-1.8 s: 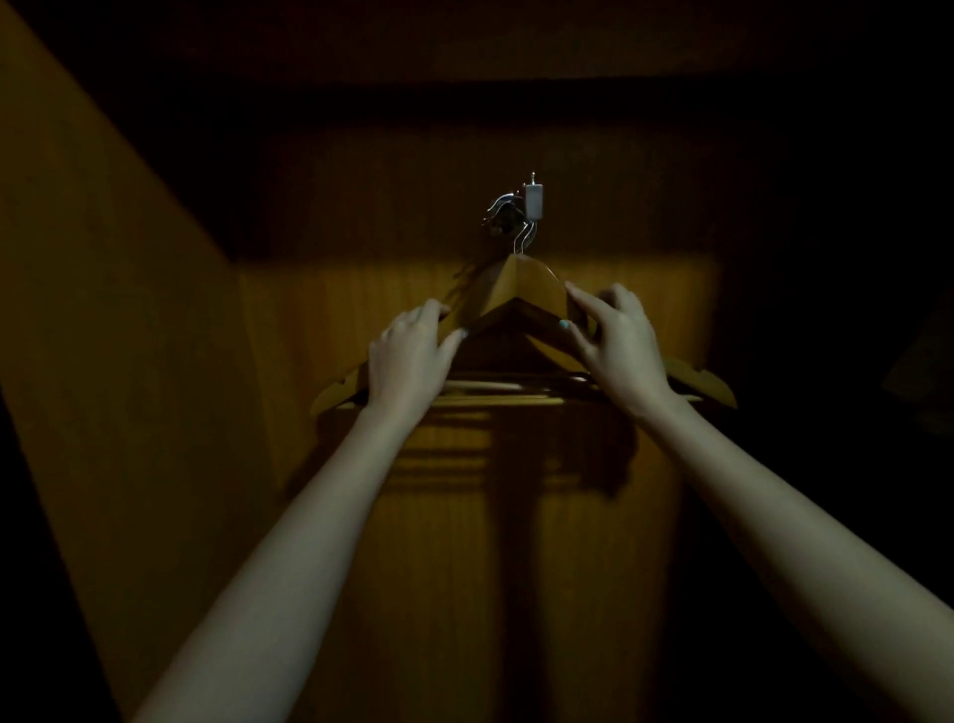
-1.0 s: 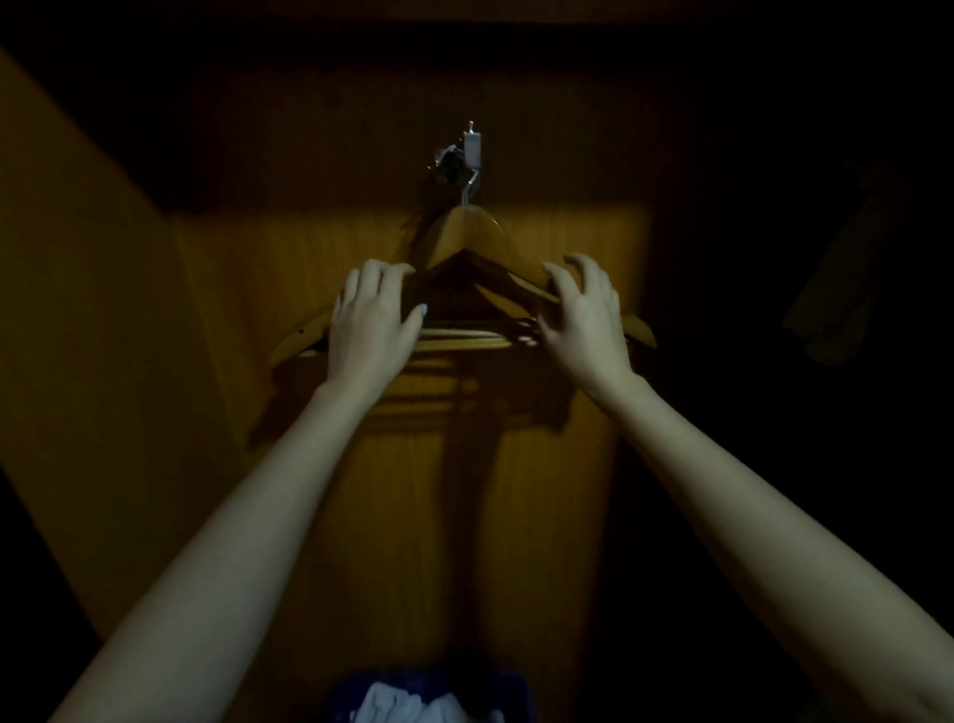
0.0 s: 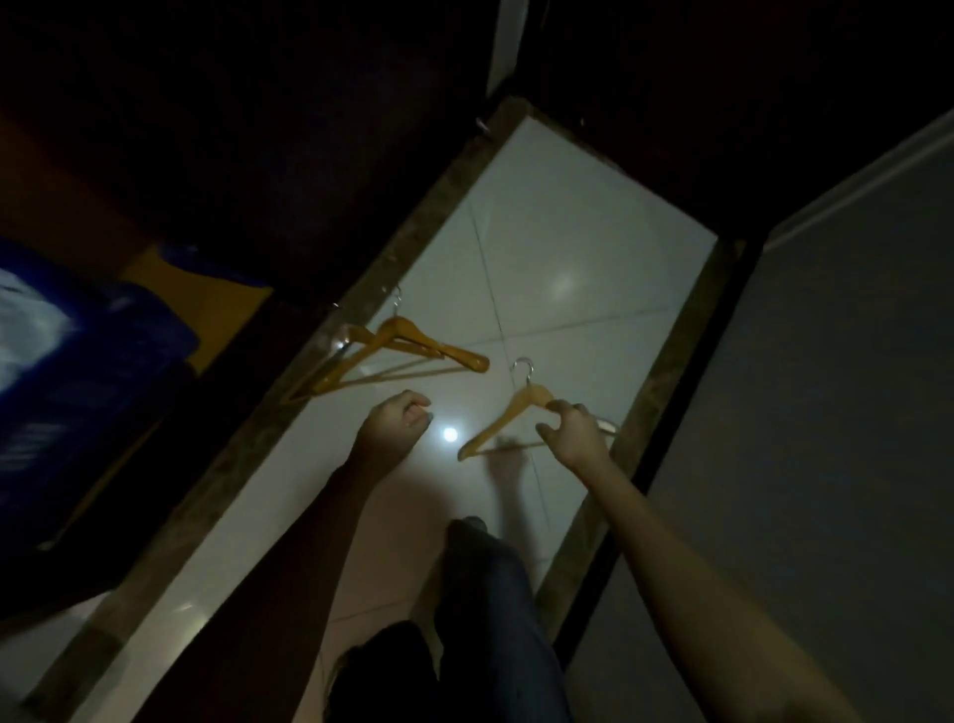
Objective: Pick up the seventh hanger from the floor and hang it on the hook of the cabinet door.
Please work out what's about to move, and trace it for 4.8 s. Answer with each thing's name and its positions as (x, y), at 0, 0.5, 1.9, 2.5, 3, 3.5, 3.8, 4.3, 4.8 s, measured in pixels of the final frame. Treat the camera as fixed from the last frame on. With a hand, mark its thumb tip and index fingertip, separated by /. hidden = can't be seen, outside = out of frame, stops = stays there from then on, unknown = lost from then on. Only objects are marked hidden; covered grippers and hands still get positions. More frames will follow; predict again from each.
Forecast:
pale wooden hanger: (531, 398) (526, 406) (411, 314) hidden hidden hidden hidden hidden hidden
left hand: (425, 418)/(428, 412) (478, 442)/(467, 431) outside unknown
right hand: (538, 426)/(550, 408) (515, 450)/(520, 438) (540, 444)/(596, 387) unknown

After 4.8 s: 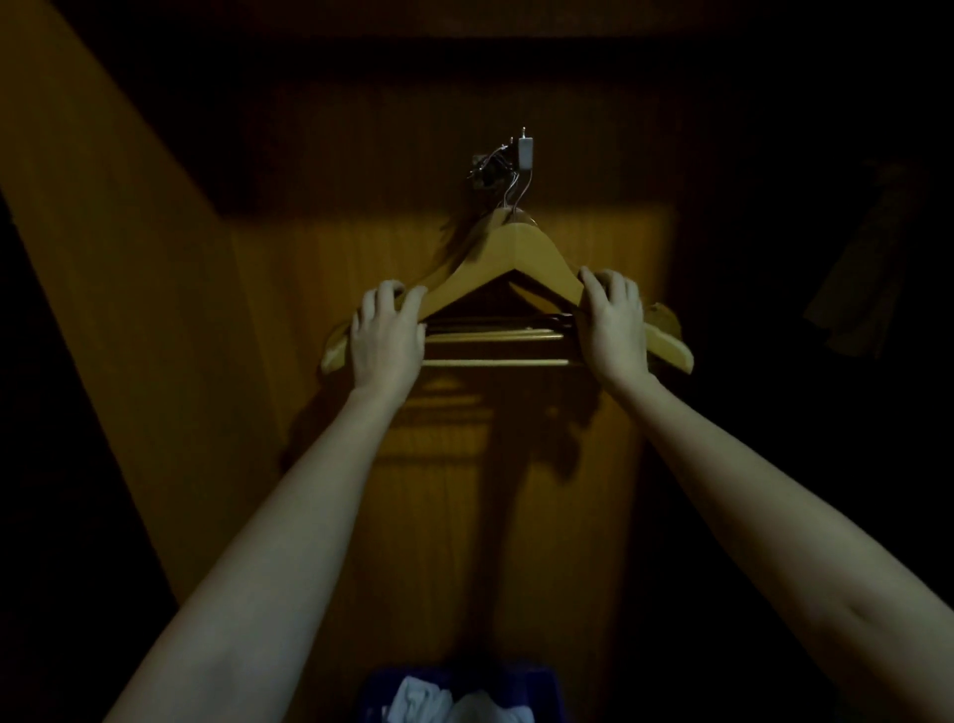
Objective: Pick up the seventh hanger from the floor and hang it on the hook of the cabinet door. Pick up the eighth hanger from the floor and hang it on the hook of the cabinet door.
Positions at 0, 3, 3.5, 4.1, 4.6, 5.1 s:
thick orange wooden hanger: hidden outside outside outside (697, 277) (549, 237)
left hand: (423, 324)/(415, 286) outside outside (717, 512)/(698, 509) (522, 319)/(510, 289) (449, 299)/(430, 281)
right hand: (591, 311)/(592, 266) outside outside (922, 695)/(883, 621) (698, 357)/(696, 325) (609, 296)/(612, 276)

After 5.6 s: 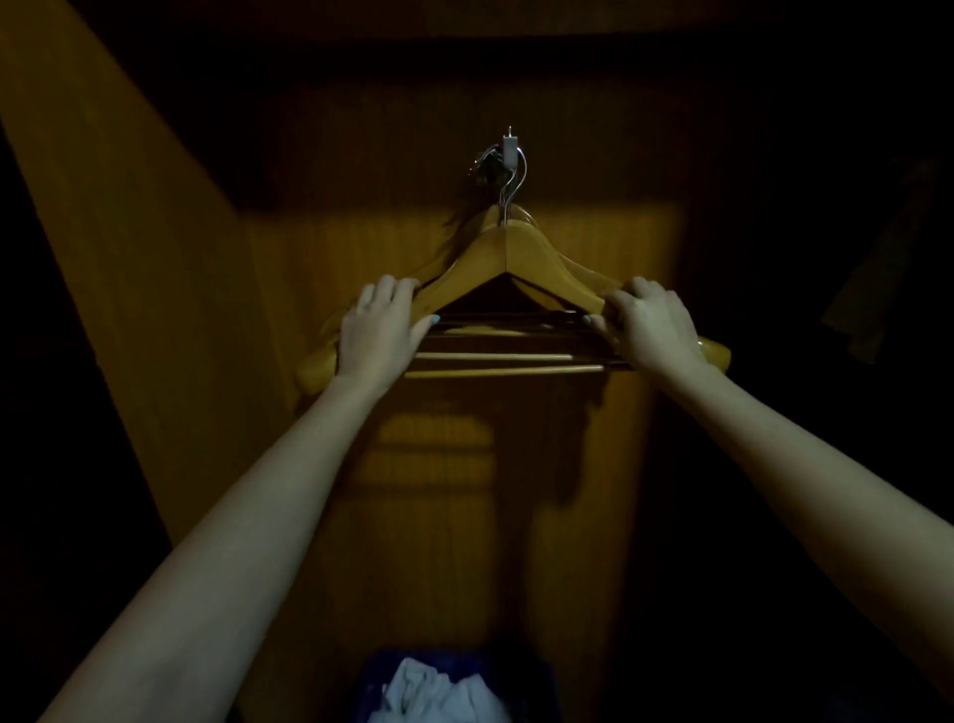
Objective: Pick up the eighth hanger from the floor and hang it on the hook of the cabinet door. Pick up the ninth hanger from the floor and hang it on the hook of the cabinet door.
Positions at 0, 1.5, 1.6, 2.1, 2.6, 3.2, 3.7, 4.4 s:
thick orange wooden hanger: (507, 250) hidden hidden hidden hidden (512, 289) (512, 289) hidden
glossy wooden hanger: outside outside outside outside outside (796, 711) (639, 323) (516, 216)
left hand: (431, 316)/(414, 285) outside outside outside outside (630, 670)/(602, 627) (519, 364)/(497, 325) (447, 262)/(434, 248)
right hand: (592, 316)/(608, 297) outside outside outside outside (787, 685)/(770, 629) (718, 423)/(722, 375) (588, 265)/(587, 239)

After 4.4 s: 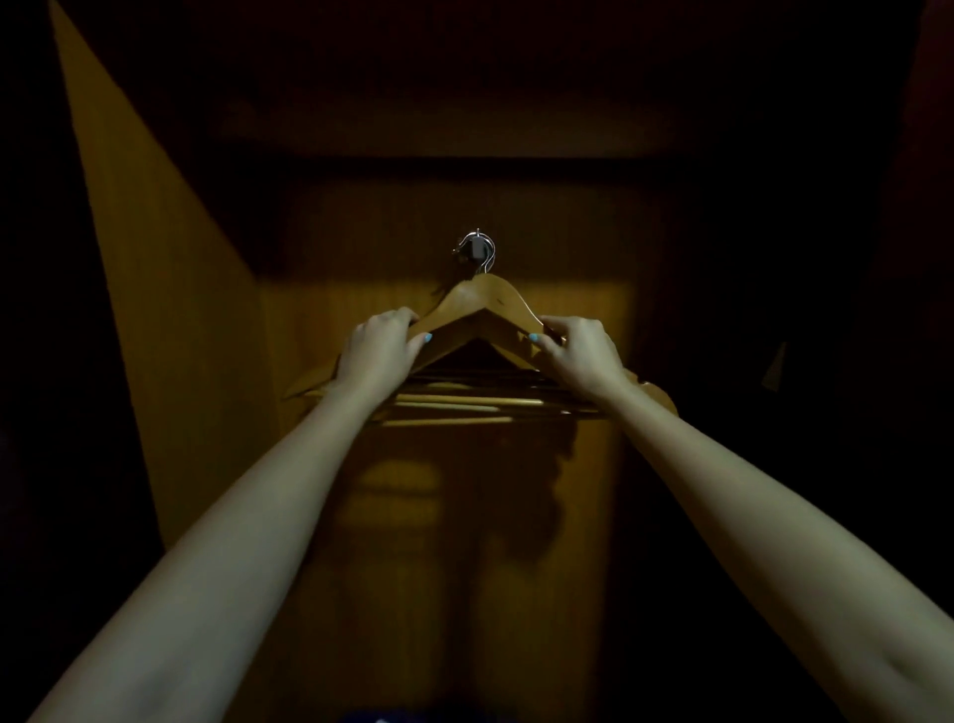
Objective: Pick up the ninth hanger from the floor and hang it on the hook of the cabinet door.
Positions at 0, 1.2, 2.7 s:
left hand: (426, 330)/(417, 318) (419, 354)/(412, 332) (404, 379)/(396, 349)
right hand: (540, 335)/(542, 314) (561, 363)/(547, 316) (559, 358)/(549, 312)

